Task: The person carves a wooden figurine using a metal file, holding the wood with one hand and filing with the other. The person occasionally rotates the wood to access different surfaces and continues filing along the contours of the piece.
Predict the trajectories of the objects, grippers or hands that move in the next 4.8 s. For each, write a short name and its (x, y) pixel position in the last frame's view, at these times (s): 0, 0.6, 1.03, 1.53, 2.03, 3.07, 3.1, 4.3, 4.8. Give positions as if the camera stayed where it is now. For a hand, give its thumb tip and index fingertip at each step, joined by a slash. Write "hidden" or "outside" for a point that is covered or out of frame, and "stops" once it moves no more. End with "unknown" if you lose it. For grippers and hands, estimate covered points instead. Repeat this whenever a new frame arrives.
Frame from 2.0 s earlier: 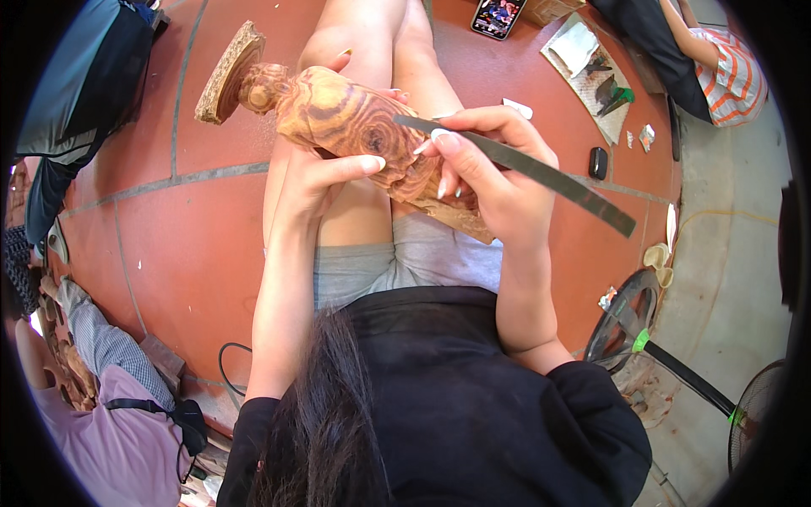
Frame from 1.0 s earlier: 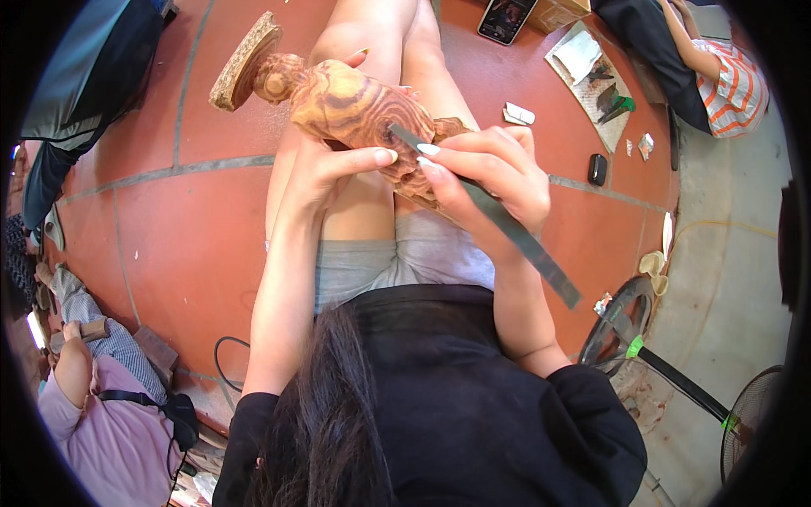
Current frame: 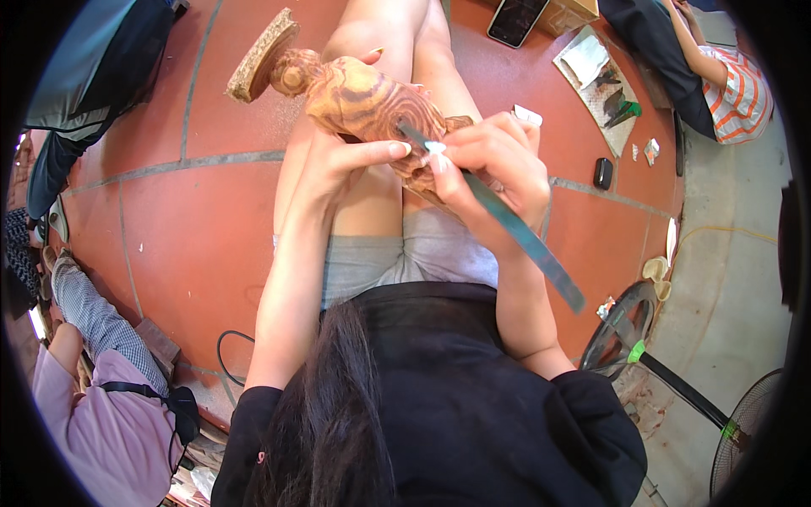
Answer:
carved wooden figurine: (393, 120) (409, 127) (409, 121) (418, 122) (418, 120) (412, 116) (410, 115) (404, 116) (404, 113)
long flat metal file: (498, 209) (591, 186) (583, 186) (571, 177) (587, 104) (583, 51) (587, 50) (532, 134) (507, 175)
left hand: (407, 148)/(380, 55) (395, 105)/(367, 68) (405, 104)/(379, 65) (373, 82)/(385, 69) (417, 104)/(374, 65) (390, 91)/(373, 67) (383, 87)/(375, 67) (365, 82)/(384, 68) (368, 85)/(388, 71)
right hand: (441, 160)/(454, 165) (578, 126)/(585, 115) (570, 131)/(569, 123) (510, 136)/(514, 116) (556, 64)/(547, 61) (553, 22)/(516, 27) (563, 25)/(523, 27) (455, 119)/(452, 98) (435, 160)/(442, 123)

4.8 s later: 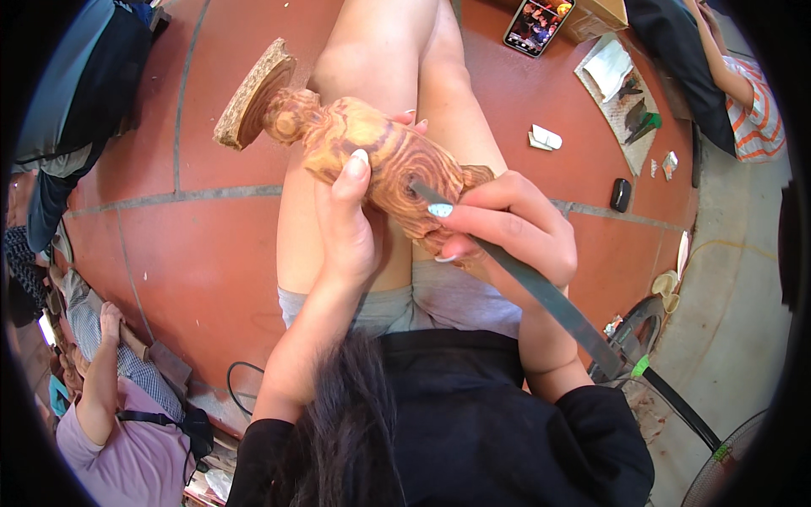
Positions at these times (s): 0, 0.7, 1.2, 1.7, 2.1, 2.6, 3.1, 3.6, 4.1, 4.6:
carved wooden figurine: (405, 177) (407, 164) (402, 177) (413, 171) (411, 171) (414, 176) (415, 174) (391, 198) (385, 193) (396, 186)
long flat metal file: (522, 274) (527, 268) (562, 283) (566, 224) (567, 213) (578, 208) (574, 218) (553, 211) (504, 282) (528, 300)
left hand: (360, 151)/(385, 115) (362, 146)/(393, 111) (399, 147)/(395, 115) (411, 150)/(367, 101) (401, 146)/(371, 102) (386, 146)/(373, 110) (331, 136)/(386, 105) (303, 161)/(364, 119) (300, 155)/(372, 117) (426, 210)/(340, 121)
right hand: (441, 245)/(450, 210) (450, 227)/(454, 206) (459, 230)/(466, 214) (505, 179)/(488, 151) (515, 164)/(489, 127) (515, 172)/(485, 154) (498, 183)/(490, 179) (443, 189)/(449, 175) (411, 226)/(430, 227) (454, 237)/(461, 235)

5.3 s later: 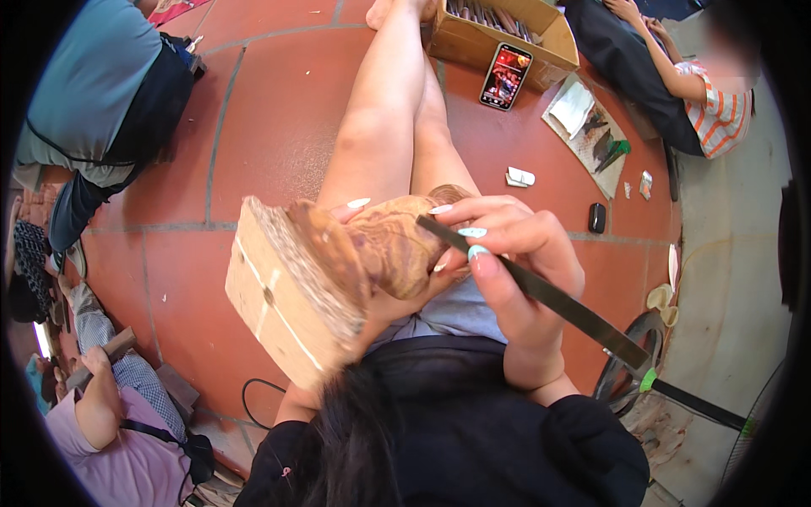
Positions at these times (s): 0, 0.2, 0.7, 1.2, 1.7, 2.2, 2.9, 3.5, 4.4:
carved wooden figurine: (395, 243) (394, 246) (405, 247) (410, 250) (404, 247) (408, 245) (401, 236) (407, 231) (399, 233)
long flat metal file: (539, 288) (547, 325) (538, 320) (539, 330) (539, 324) (550, 310) (563, 287) (527, 324) (490, 328)
left hand: (447, 260)/(380, 194) (448, 272)/(357, 203) (453, 282)/(358, 203) (457, 286)/(353, 202) (460, 287)/(357, 194) (460, 273)/(378, 194) (452, 264)/(371, 189) (448, 265)/(421, 202) (437, 270)/(368, 181)
right hand: (471, 252)/(480, 240) (485, 284)/(489, 278) (471, 291)/(479, 279) (477, 290)/(484, 286) (478, 287)/(481, 281) (482, 285)/(486, 280) (505, 264)/(502, 249) (459, 295)/(484, 281) (441, 287)/(457, 290)

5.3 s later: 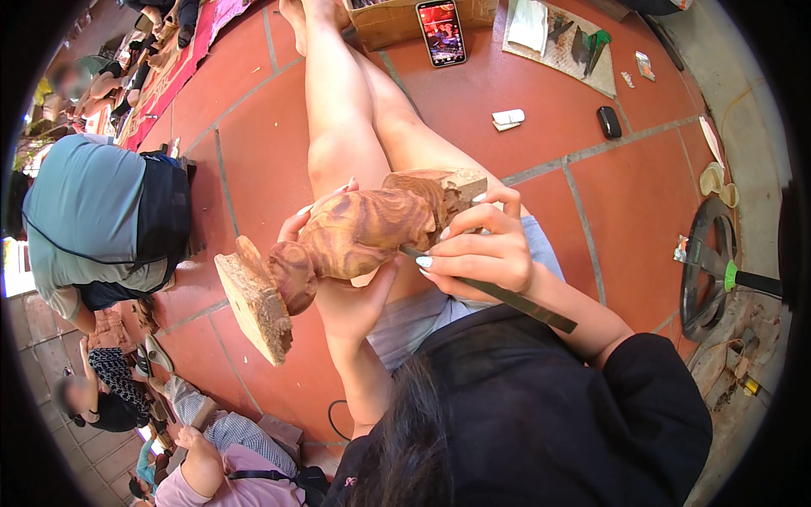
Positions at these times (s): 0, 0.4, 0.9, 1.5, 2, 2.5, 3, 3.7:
carved wooden figurine: (365, 229) (367, 228) (334, 214) (326, 221) (328, 219) (327, 204) (331, 195) (357, 195)
long flat metal file: (492, 289) (501, 277) (441, 217) (421, 227) (439, 221) (433, 213) (451, 157) (469, 161)
left hand: (405, 257)/(316, 199) (392, 270)/(306, 198) (304, 250)/(294, 193) (306, 252)/(292, 194) (301, 248)/(295, 191) (279, 230)/(299, 179) (282, 207)/(302, 174) (315, 205)/(295, 189)
right hand: (435, 267)/(441, 265) (438, 264)/(443, 257) (369, 241)/(363, 219) (372, 246)/(356, 224) (381, 242)/(368, 223) (365, 223)/(361, 201) (397, 156)/(388, 141) (395, 166)/(393, 157)

